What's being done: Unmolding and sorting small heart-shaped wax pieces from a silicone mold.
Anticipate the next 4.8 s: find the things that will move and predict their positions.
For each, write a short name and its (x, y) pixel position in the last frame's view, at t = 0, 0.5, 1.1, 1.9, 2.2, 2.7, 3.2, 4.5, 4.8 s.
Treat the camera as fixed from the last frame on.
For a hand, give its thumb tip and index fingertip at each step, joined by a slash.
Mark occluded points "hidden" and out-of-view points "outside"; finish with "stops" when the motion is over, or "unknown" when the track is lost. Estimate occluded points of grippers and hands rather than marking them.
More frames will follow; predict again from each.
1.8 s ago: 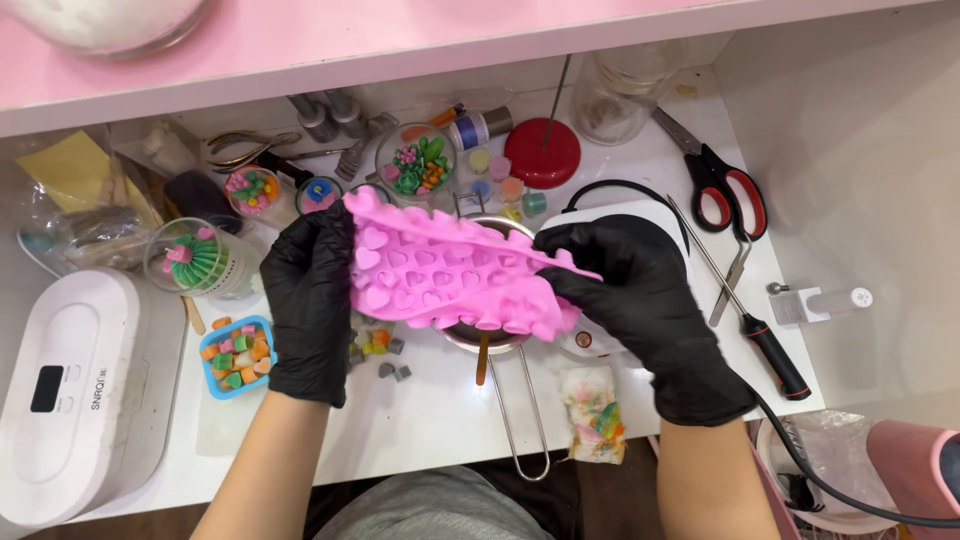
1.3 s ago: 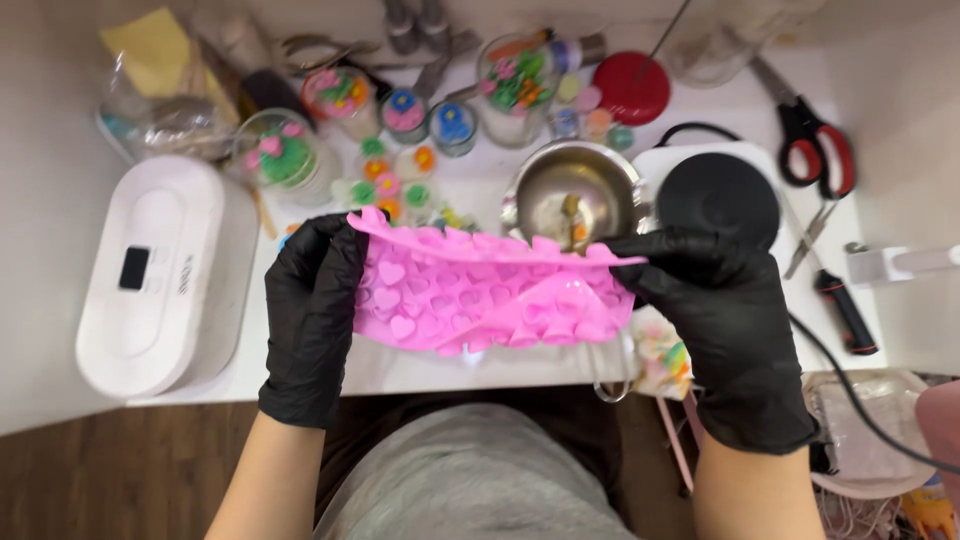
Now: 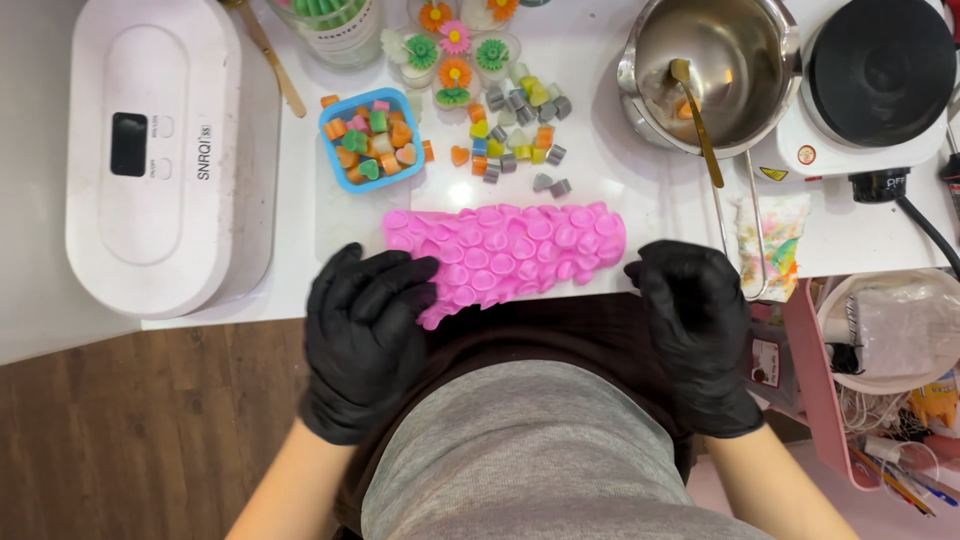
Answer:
pink silicone heart mold: (502, 258) (530, 280) (539, 258) (543, 268) (550, 257) (549, 258) (545, 254) stops
left hand: (423, 307)/(432, 288) (515, 313)/(507, 260) (553, 285)/(566, 237) (570, 223)/(555, 203) (568, 203)/(564, 189) (573, 199)/(567, 187) (562, 200)/(569, 182) (566, 199)/(575, 179) (557, 183)/(557, 168)
right hand: (631, 279)/(636, 262) (627, 255)/(622, 258) (630, 252)/(632, 213) (621, 250)/(594, 212) (617, 239)/(599, 199) (608, 238)/(605, 205) (607, 235)/(598, 200) (593, 256)/(561, 221) (606, 257)/(585, 221)

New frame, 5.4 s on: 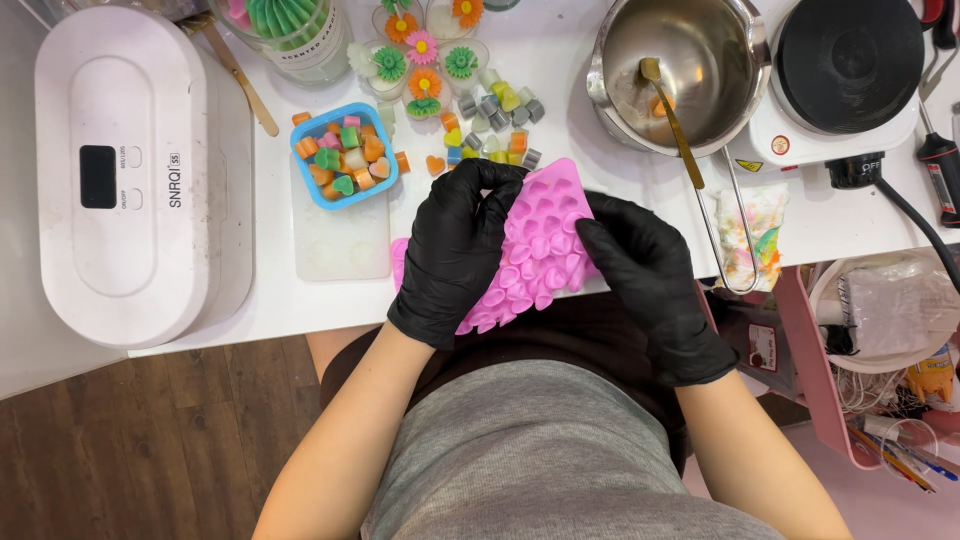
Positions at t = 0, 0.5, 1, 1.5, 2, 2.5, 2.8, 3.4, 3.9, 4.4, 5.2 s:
pink silicone heart mold: (518, 255) (514, 244) (524, 242) (527, 249) (526, 265) (527, 268) (532, 265) (538, 262) (528, 259) (510, 248) (522, 251)
left hand: (512, 188)/(510, 175) (494, 189)/(492, 173) (483, 185)/(479, 175) (470, 207)/(469, 190) (523, 244)/(461, 165) (512, 246)/(474, 193) (522, 249)/(501, 212) (524, 255)/(493, 210) (504, 240)/(478, 197) (476, 218)/(457, 188) (492, 222)/(471, 193)
right hand: (582, 235)/(598, 193) (594, 224)/(577, 205) (593, 236)/(580, 201) (573, 215)/(568, 181) (568, 217)/(567, 185) (558, 235)/(540, 201) (549, 221)/(546, 191) (560, 214)/(551, 189) (561, 233)/(553, 201) (588, 227)/(560, 209) (593, 239)/(569, 207)

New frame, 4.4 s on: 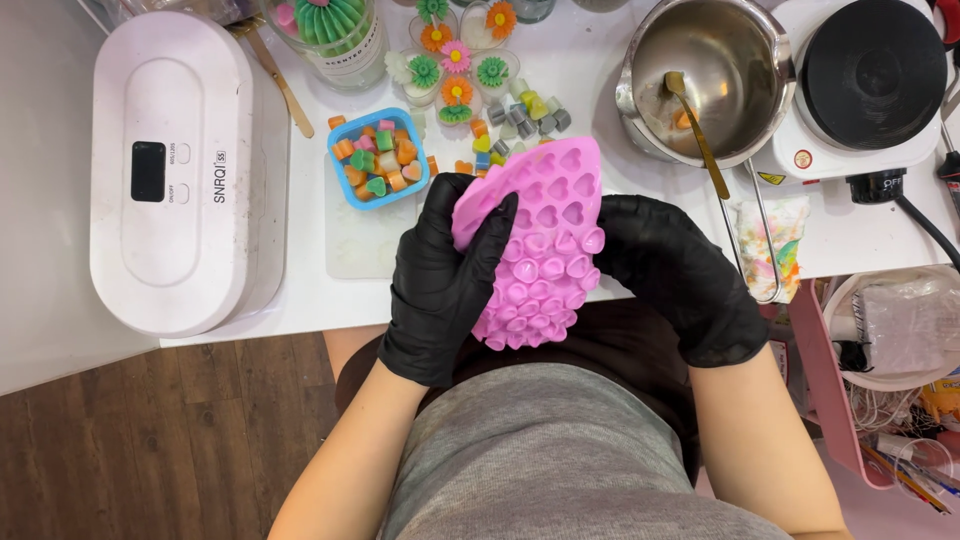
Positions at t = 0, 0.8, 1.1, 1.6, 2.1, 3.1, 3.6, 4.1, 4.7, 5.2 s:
pink silicone heart mold: (537, 245) (549, 248) (556, 245) (609, 180) (747, 66) outside outside outside outside outside
left hand: (507, 212)/(491, 183) (522, 217)/(504, 188) (548, 253)/(521, 193) (585, 185)/(554, 112) (750, 49)/outside outside outside outside outside outside
right hand: (614, 228)/(586, 209) (619, 239)/(596, 207) (592, 249)/(584, 209) (642, 203)/(645, 147) (747, 82)/(759, 19) (803, 19)/outside (771, 35)/outside (752, 22)/outside (776, 22)/outside (787, 14)/outside

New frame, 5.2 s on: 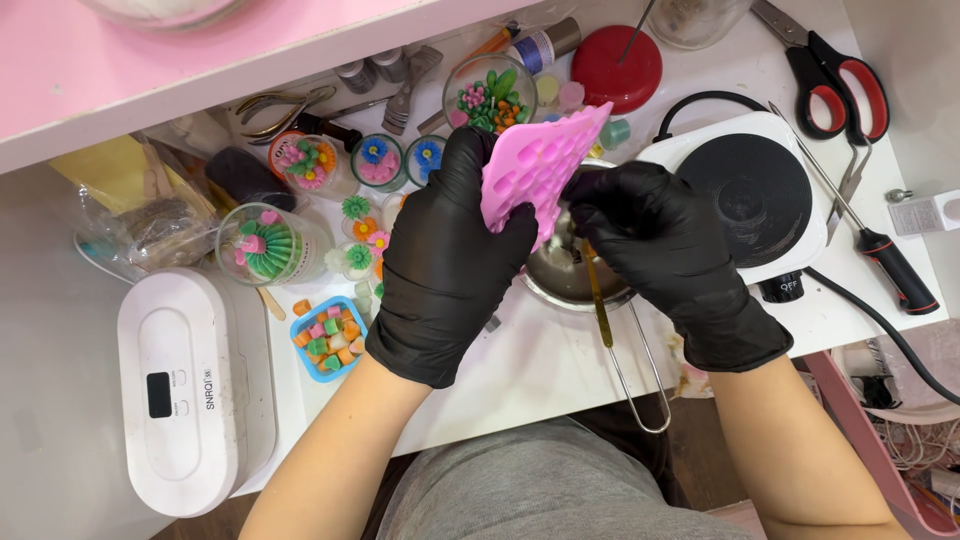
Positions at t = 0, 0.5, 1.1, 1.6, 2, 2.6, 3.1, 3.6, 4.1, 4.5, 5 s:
pink silicone heart mold: (540, 187) (569, 192) (485, 210) (535, 198) (553, 182) (546, 187) (513, 209) (536, 202) (501, 265) (489, 394) (453, 366)
left hand: (532, 206)/(498, 132) (566, 227)/(549, 173) (478, 206)/(441, 127) (529, 232)/(494, 143) (546, 209)/(533, 148) (540, 213)/(513, 121) (507, 216)/(473, 132) (526, 232)/(492, 162) (480, 280)/(430, 220) (451, 378)/(423, 339) (421, 378)/(433, 342)
right hand: (587, 223)/(582, 182) (575, 221)/(576, 184) (593, 246)/(593, 225) (564, 261)/(549, 221) (558, 249)/(544, 206) (582, 239)/(583, 200) (604, 250)/(607, 225) (599, 252)/(603, 188) (549, 282)/(546, 224) (505, 353)/(501, 331) (468, 383)/(472, 332)

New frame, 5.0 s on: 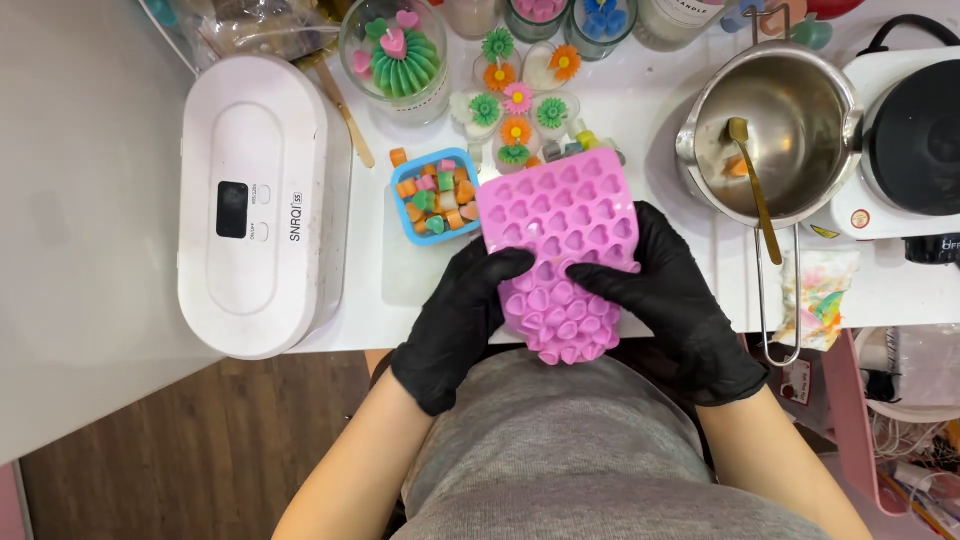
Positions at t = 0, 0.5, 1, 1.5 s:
left hand: (529, 257)/(534, 225) (540, 281)/(524, 219) (541, 283)/(523, 229) (517, 277)/(499, 226)
right hand: (576, 277)/(588, 224) (579, 262)/(600, 210) (566, 282)/(597, 201) (575, 291)/(588, 209)

